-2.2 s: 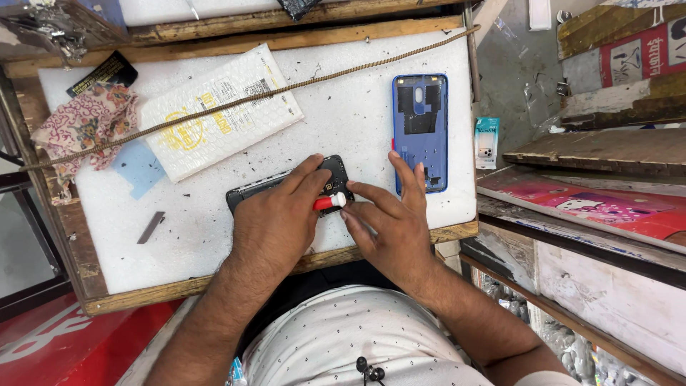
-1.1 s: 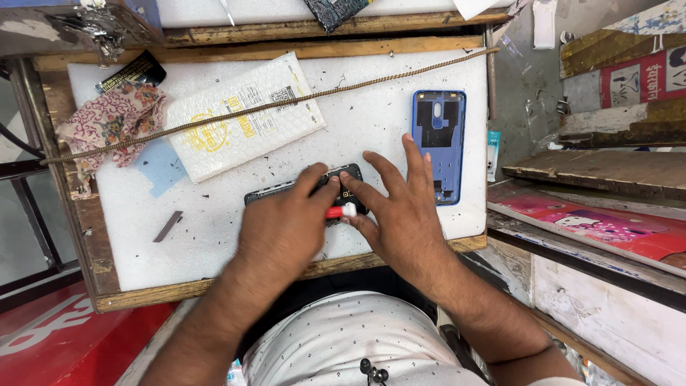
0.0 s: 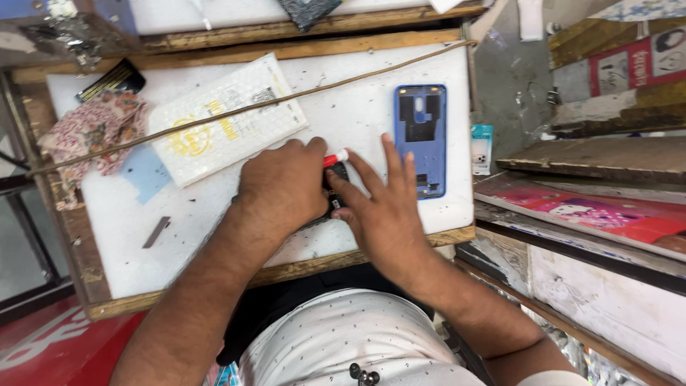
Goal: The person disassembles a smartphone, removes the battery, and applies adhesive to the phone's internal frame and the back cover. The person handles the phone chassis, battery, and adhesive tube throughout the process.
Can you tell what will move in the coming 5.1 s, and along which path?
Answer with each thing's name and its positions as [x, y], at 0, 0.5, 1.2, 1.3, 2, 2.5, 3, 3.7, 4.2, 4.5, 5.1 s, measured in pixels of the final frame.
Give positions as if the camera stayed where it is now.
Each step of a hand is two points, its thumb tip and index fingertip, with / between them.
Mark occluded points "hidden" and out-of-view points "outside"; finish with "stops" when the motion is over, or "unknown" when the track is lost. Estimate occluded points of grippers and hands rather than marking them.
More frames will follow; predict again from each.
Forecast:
red and white precision screwdriver: [330, 161] [329, 162] [198, 212] [188, 219] [258, 186] [387, 113] [395, 104] [283, 175] [293, 239] [146, 203] [40, 77]
blue phone back cover: [421, 140] [421, 140] [421, 137] [418, 137] [402, 127] stops
black opened smartphone chassis: [305, 197] [319, 189] [292, 200] [292, 200] [294, 197] [285, 198] [287, 196] [301, 197] stops
left hand: [322, 198]/[314, 161] [331, 189]/[317, 158] [225, 213]/[203, 192] [214, 219]/[191, 198] [277, 187]/[253, 172] [402, 127]/[387, 70] [408, 118]/[396, 61] [301, 184]/[241, 141] [323, 247]/[299, 209] [200, 187]/[177, 182] [66, 39]/[44, 51]
right hand: [338, 218]/[332, 178] [328, 268]/[338, 209] [407, 205]/[444, 155] [397, 201]/[433, 151] [312, 258]/[313, 209] [309, 259]/[317, 226] [309, 261]/[318, 220] [340, 247]/[350, 206] [345, 228]/[342, 237] [355, 225]/[354, 237] [352, 232]/[352, 242]

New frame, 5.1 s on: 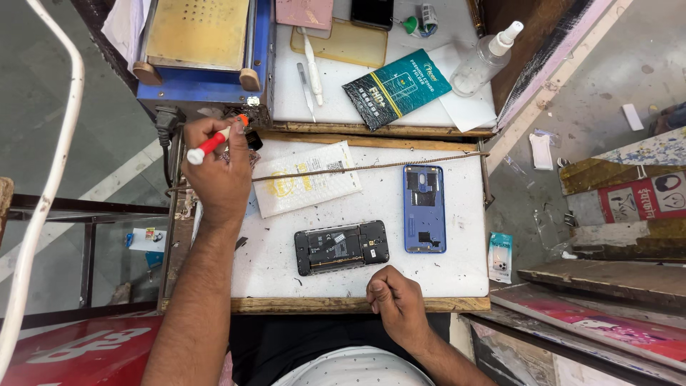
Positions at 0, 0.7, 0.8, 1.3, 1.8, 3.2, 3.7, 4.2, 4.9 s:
red and white precision screwdriver: [217, 140] [225, 144] [223, 146] [223, 144] [357, 210] [387, 221] [351, 275] [351, 279] [342, 259]
left hand: [237, 124]/[224, 128] [242, 128]/[230, 128] [241, 126]/[229, 129] [242, 125]/[230, 126] [367, 228]/[341, 177] [401, 235]/[379, 190] [364, 285]/[340, 252] [365, 287]/[344, 262] [356, 262]/[336, 238]
right hand: [375, 282]/[373, 294] [371, 282]/[371, 294] [371, 282]/[371, 294] [371, 281]/[371, 292] [440, 254]/[438, 247] [407, 253]/[415, 240] [377, 292]/[381, 285] [372, 291]/[374, 285] [362, 293]/[373, 256]

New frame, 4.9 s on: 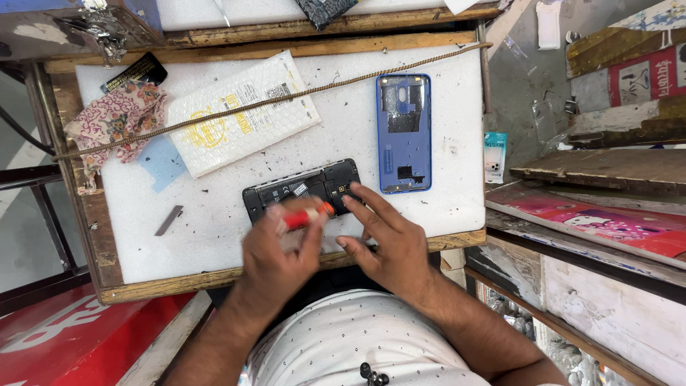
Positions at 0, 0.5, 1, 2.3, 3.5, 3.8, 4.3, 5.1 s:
red and white precision screwdriver: [301, 219] [305, 170] [310, 170] hidden hidden hidden hidden [282, 153]
left hand: [323, 214]/[283, 198] [323, 171]/[291, 151] [326, 172]/[300, 153] [329, 168]/[348, 140] [326, 181]/[353, 148] [338, 178]/[353, 147] [332, 171]/[352, 142] [296, 153]/[267, 122]
right hand: [339, 243]/[347, 200] [325, 245]/[339, 188] [323, 244]/[337, 187] [432, 369]/[433, 315] [344, 228]/[341, 192] [350, 215]/[347, 191] [347, 214]/[341, 189] [417, 151]/[420, 141]

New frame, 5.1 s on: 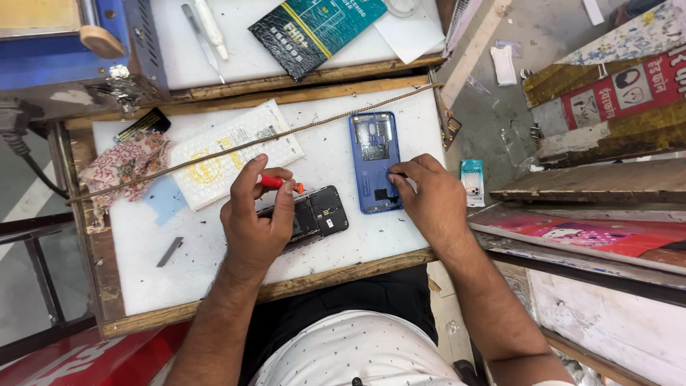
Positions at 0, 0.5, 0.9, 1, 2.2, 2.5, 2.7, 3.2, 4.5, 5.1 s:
red and white precision screwdriver: [275, 183] [271, 188] [325, 243] [330, 242] [323, 189] [325, 190] [337, 189] hidden hidden hidden
left hand: [287, 184]/[262, 158] [283, 190]/[254, 165] [337, 246]/[319, 227] [342, 247]/[326, 229] [337, 192]/[319, 171] [339, 193]/[323, 173] [342, 193]/[337, 171] [344, 196]/[369, 167] [345, 186]/[359, 152] [343, 192]/[359, 163]
right hand: [391, 177]/[393, 169] [387, 203]/[394, 209] [346, 243]/[351, 234] [346, 244]/[352, 236] [370, 230]/[367, 223] [366, 232]/[360, 229] [365, 232]/[359, 231] [396, 188]/[398, 174] [356, 248]/[366, 239] [357, 239]/[355, 233]

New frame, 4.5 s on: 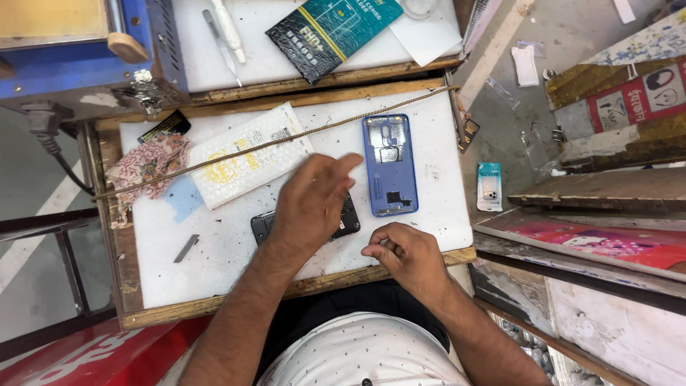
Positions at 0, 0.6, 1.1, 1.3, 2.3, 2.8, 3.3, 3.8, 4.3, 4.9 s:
red and white precision screwdriver: hidden hidden hidden hidden [344, 234] [327, 218] [336, 197] hidden hidden [349, 199]
left hand: [354, 189]/[367, 155] [352, 195]/[367, 166] [352, 193]/[369, 169] [355, 197]/[371, 172] [360, 239]/[339, 214] [346, 219]/[322, 205] [349, 202]/[330, 180] [346, 209]/[368, 184] [347, 205]/[365, 180] [355, 202]/[367, 171]
right hand: [365, 250]/[375, 242] [366, 241]/[363, 235] [361, 247]/[364, 242] [360, 247]/[365, 243] [364, 243]/[366, 234] [365, 247]/[373, 213] [376, 233]/[373, 226] [377, 234]/[373, 226] [399, 190]/[400, 180] [403, 187]/[409, 182]

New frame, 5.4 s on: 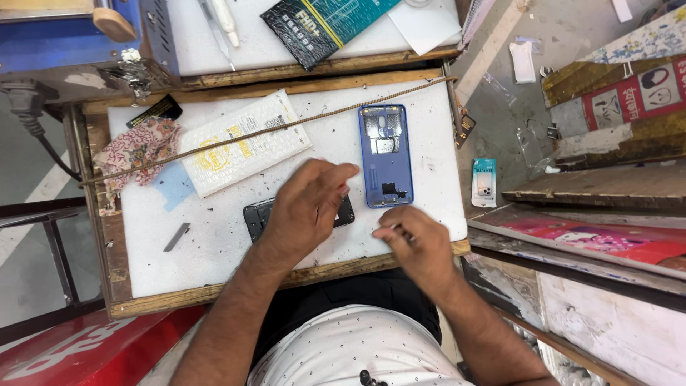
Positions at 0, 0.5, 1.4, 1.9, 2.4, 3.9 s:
red and white precision screwdriver: [343, 189] hidden hidden hidden [338, 230] [316, 204]
left hand: [345, 197]/[362, 166] [347, 191]/[365, 165] [351, 195]/[364, 165] [352, 196]/[365, 164] [353, 237]/[338, 207] [326, 205]/[309, 188]
right hand: [372, 231]/[382, 224] [348, 251]/[358, 241] [351, 245]/[360, 239] [354, 242]/[358, 235] [354, 240]/[361, 230] [384, 237]/[378, 244]

